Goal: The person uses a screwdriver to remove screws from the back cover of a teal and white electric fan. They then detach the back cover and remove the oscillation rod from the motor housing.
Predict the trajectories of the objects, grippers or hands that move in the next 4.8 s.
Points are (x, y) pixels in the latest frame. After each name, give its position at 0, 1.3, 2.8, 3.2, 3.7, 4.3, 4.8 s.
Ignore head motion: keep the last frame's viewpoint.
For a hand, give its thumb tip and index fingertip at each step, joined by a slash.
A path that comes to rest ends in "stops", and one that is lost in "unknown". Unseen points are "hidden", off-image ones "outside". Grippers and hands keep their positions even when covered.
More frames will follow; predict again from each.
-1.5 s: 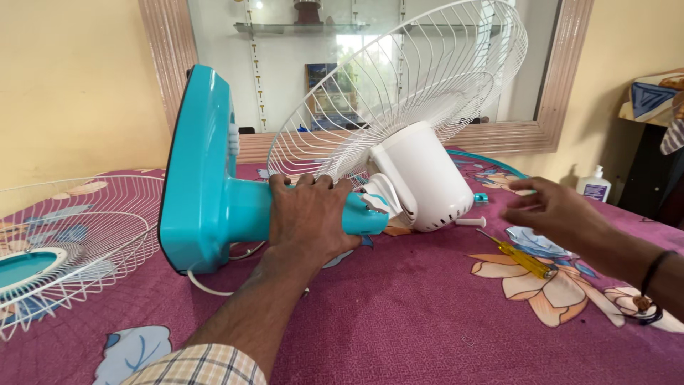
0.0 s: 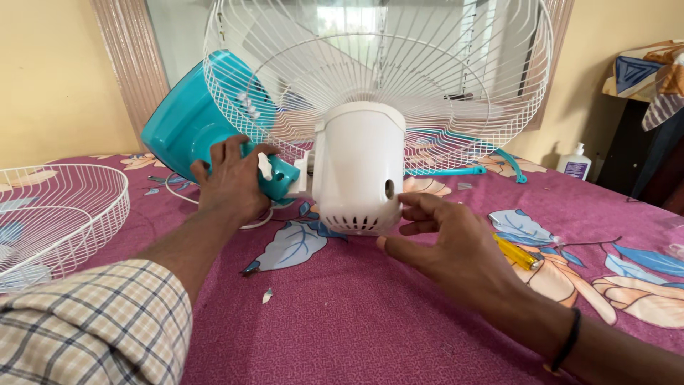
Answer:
teal and white table fan: (347, 144) (347, 145) (327, 158) (329, 163) (328, 157) (324, 152) (349, 151)
white plastic oscillation rod: hidden (443, 199) (389, 220) (385, 214) (390, 191) (390, 179) (413, 180)
left hand: (263, 206)/(275, 151) (366, 166)/(290, 185) (275, 160)/(317, 168) (273, 156)/(315, 167) (277, 176)/(330, 174) (275, 171)/(320, 175) (298, 175)/(337, 178)
right hand: (379, 242)/(399, 193) (441, 201)/(442, 204) (336, 258)/(343, 216) (327, 226)/(333, 206) (327, 223)/(330, 194) (332, 230)/(354, 175) (356, 213)/(356, 179)

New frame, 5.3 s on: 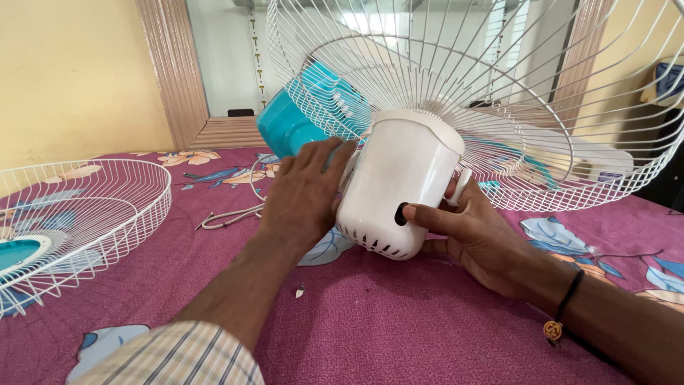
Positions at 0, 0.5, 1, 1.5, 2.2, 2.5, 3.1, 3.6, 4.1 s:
teal and white table fan: (395, 154) (396, 153) (398, 153) (396, 150) (405, 143) (406, 142) (410, 156) (420, 159) (420, 149)
white plastic oscillation rod: (460, 187) (457, 187) (461, 189) (460, 185) (476, 176) (482, 174) (479, 187) (493, 185) (499, 183)
left hand: (342, 194)/(348, 143) (353, 173)/(352, 152) (359, 198)/(361, 144) (352, 179)/(359, 147) (361, 185)/(362, 153) (356, 180)/(358, 138) (356, 186)/(369, 145) (323, 181)/(335, 192) (325, 161)/(356, 169)
right hand: (405, 210)/(405, 180) (402, 213)/(400, 181) (404, 214)/(405, 175) (402, 211)/(407, 180) (413, 200)/(411, 181) (417, 197)/(417, 180) (416, 210)/(434, 180) (441, 212)/(459, 187) (443, 204)/(472, 186)

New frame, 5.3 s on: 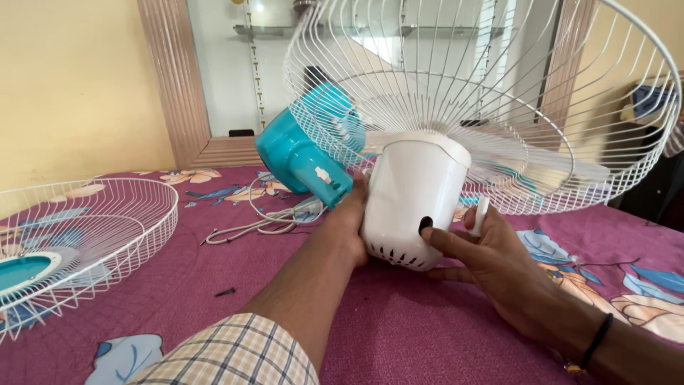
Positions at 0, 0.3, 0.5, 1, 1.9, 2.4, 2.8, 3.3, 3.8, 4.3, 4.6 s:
teal and white table fan: (408, 169) (410, 171) (412, 170) (411, 171) (404, 173) (390, 174) stops
white plastic oscillation rod: (480, 216) (484, 217) (487, 216) (477, 207) (436, 241) (437, 234) (418, 253) (410, 254) (413, 253) stops
left hand: (358, 174)/(402, 184) (354, 178)/(396, 177) (355, 174)/(394, 177) (351, 177)/(392, 181) (346, 181)/(394, 184) (326, 177)/(390, 173) (328, 185)/(380, 184) stops
right hand: (426, 227)/(443, 223) (431, 232)/(440, 227) (435, 238)/(450, 226) (479, 216)/(470, 218) (457, 242)/(441, 234) (454, 235)/(456, 224) (424, 263)/(418, 249) (420, 253)/(406, 246) (422, 238)/(426, 249) (424, 244)/(422, 253) (423, 244)/(421, 252)

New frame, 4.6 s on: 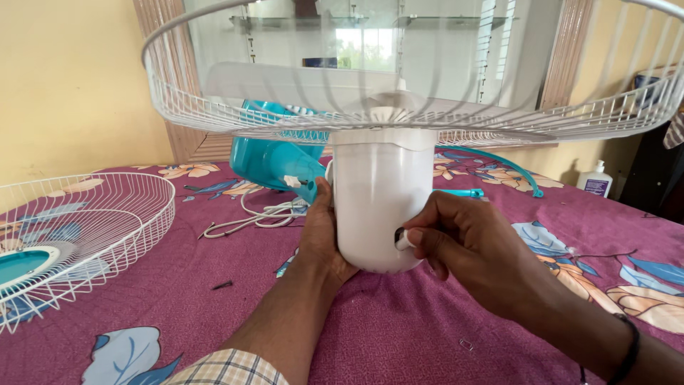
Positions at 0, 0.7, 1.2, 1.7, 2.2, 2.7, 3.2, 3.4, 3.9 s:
teal and white table fan: (378, 167) (390, 165) (403, 162) (400, 158) (397, 157) (403, 155) (407, 148) (411, 150) (423, 144)
white plastic oscillation rod: (404, 241) (423, 239) (438, 227) (437, 224) (432, 224) (439, 226) (457, 209) (459, 206) (488, 198)
left hand: (317, 179)/(374, 174) (327, 179)/(371, 177) (346, 183)/(377, 193) (338, 193)/(354, 161) (346, 195)/(355, 157) (355, 194)/(356, 160) (354, 191)/(362, 145) (358, 197)/(366, 149) (364, 193)/(372, 167)
right hand: (413, 236)/(412, 244) (425, 238)/(428, 230) (414, 260)/(441, 215) (409, 255)/(444, 219) (407, 260)/(441, 223) (414, 262)/(448, 217) (424, 248)/(465, 212) (405, 256)/(466, 197) (442, 234)/(493, 200)

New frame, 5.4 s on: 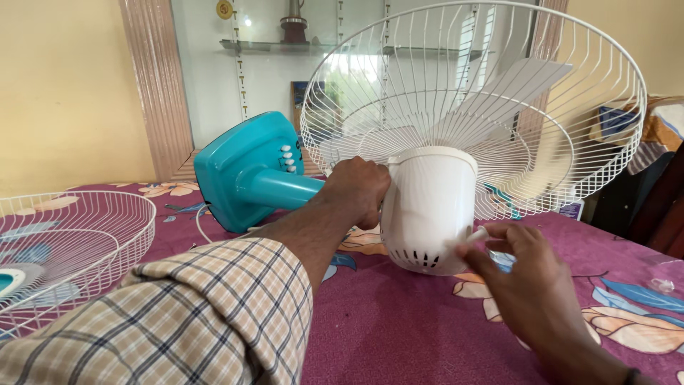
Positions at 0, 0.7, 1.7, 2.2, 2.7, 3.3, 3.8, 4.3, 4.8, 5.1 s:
white plastic oscillation rod: (477, 234) (478, 233) (475, 235) (512, 224) (501, 217) (498, 224) (486, 224) (504, 222) (489, 230) (487, 234)
left hand: (361, 215)/(363, 197) (358, 219)/(361, 183) (353, 211)/(357, 180) (351, 215)/(359, 181) (365, 221)/(363, 190) (371, 215)/(370, 173) (360, 221)/(364, 177) (377, 231)/(392, 164) (332, 182)/(349, 203) (336, 171)/(362, 201)
right hand: (456, 247)/(486, 239) (467, 253)/(473, 220) (446, 268)/(483, 266) (470, 229)/(457, 246) (464, 228)/(455, 240) (465, 233)/(451, 241) (450, 235)/(451, 253) (500, 222)/(474, 248) (493, 232)/(472, 255) (489, 240)/(477, 265)

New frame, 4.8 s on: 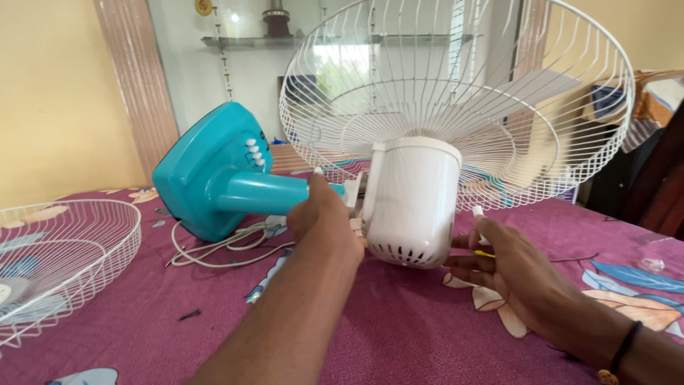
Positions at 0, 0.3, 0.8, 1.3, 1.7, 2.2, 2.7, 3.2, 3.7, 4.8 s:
teal and white table fan: (397, 167) (401, 166) (394, 169) (357, 169) (327, 143) (311, 142) (290, 122) (274, 131) (287, 131) (333, 121)
white plastic oscillation rod: (479, 217) (476, 221) (461, 224) (433, 237) (413, 216) (375, 222) (358, 189) (340, 208) (333, 218) (393, 191)
left hand: (318, 175)/(336, 196) (321, 164)/(351, 193) (314, 185)/(349, 194) (269, 186)/(330, 175) (242, 165)/(312, 155) (229, 169)/(289, 157) (223, 168)/(284, 144) (233, 167)/(298, 151) (226, 173)/(285, 153) (261, 166)/(323, 145)
right hand: (482, 219)/(462, 243) (479, 228)/(468, 252) (464, 231)/(442, 250) (429, 241)/(438, 233) (427, 228)/(418, 216) (396, 235)/(392, 223) (375, 197)/(370, 195) (359, 221)/(355, 210) (343, 221)/(337, 218) (392, 195)/(391, 194)

